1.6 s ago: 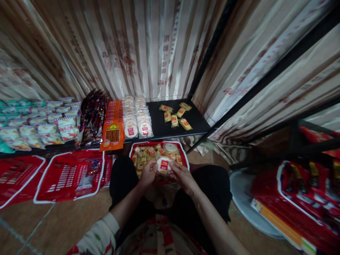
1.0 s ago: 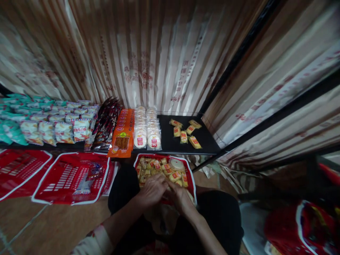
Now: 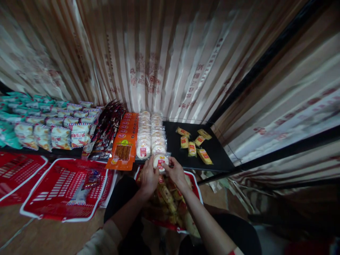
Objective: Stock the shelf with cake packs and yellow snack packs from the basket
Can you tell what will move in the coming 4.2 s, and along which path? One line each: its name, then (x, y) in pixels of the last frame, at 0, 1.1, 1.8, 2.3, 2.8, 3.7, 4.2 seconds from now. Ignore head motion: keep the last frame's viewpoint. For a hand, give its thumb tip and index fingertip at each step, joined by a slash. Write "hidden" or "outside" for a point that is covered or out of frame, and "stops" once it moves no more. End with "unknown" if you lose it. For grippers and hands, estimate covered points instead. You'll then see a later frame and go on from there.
round white cake pack with red label: (160, 164) (159, 158) (159, 155) (160, 157) (161, 156) (162, 154) (160, 152)
left hand: (155, 167)/(154, 156) (158, 167)/(160, 160) (163, 163)/(163, 159) (164, 163)/(165, 160) unknown
right hand: (162, 163)/(165, 160) (163, 157)/(165, 154) (176, 142)/(173, 142) (157, 121)/(156, 118) (152, 114)/(154, 113) (154, 116)/(154, 115) (153, 113)/(154, 113)

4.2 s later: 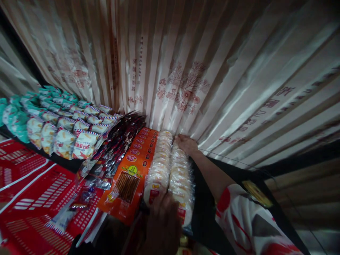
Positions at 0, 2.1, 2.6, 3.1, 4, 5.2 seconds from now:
left hand: (176, 219)/(177, 206) (177, 213)/(165, 189) (183, 239)/(190, 226) outside outside outside/(175, 254)
right hand: (176, 137)/(177, 137) (162, 136)/(167, 133) (178, 137)/(177, 135) outside outside outside

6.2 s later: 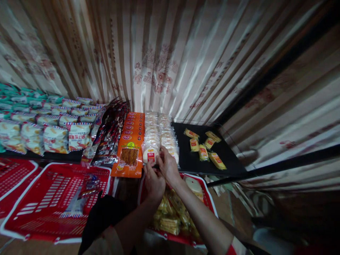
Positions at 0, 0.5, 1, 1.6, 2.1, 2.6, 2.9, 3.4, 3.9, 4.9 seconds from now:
round white cake pack with red label: (194, 187) (194, 187) (194, 187) (194, 187) (194, 187) (194, 187) (192, 189) (189, 194) (182, 188) (169, 159)
left hand: (157, 173)/(154, 161) (157, 171)/(154, 159) (156, 166)/(155, 156) (158, 165)/(154, 154) (185, 188)/(192, 188) unknown
right hand: (159, 156)/(159, 146) (162, 157)/(158, 153) (168, 158)/(171, 149) (168, 158)/(172, 148) (198, 186)/(195, 179) (196, 192)/(191, 183) (199, 194)/(196, 186) (194, 199)/(187, 193) (185, 194)/(183, 192) (169, 157)/(170, 145)

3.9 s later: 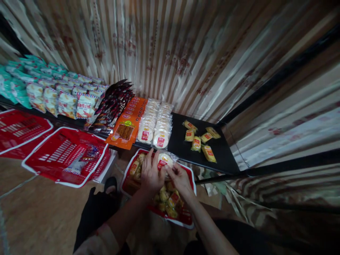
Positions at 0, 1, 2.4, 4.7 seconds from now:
round white cake pack with red label: (164, 162) (160, 140) stops
left hand: (163, 167)/(159, 153) (152, 139)/(147, 130) (164, 140)/(155, 127) (162, 140)/(156, 127)
right hand: (165, 166)/(165, 167) (161, 137)/(164, 128) (168, 123)/(169, 115) (163, 101)/(162, 105)

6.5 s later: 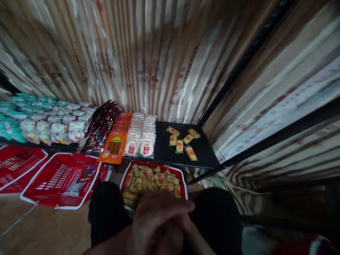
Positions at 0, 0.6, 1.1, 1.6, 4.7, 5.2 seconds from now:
small yellow snack pack: hidden hidden hidden (153, 187) (160, 117) (160, 117)

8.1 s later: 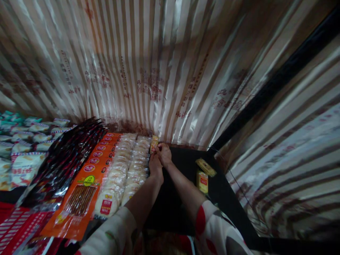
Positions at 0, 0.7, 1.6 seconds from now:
small yellow snack pack: hidden (181, 186) (166, 172)
right hand: (157, 148)/(157, 148) (196, 186)/(191, 182) (172, 187)/(171, 188)

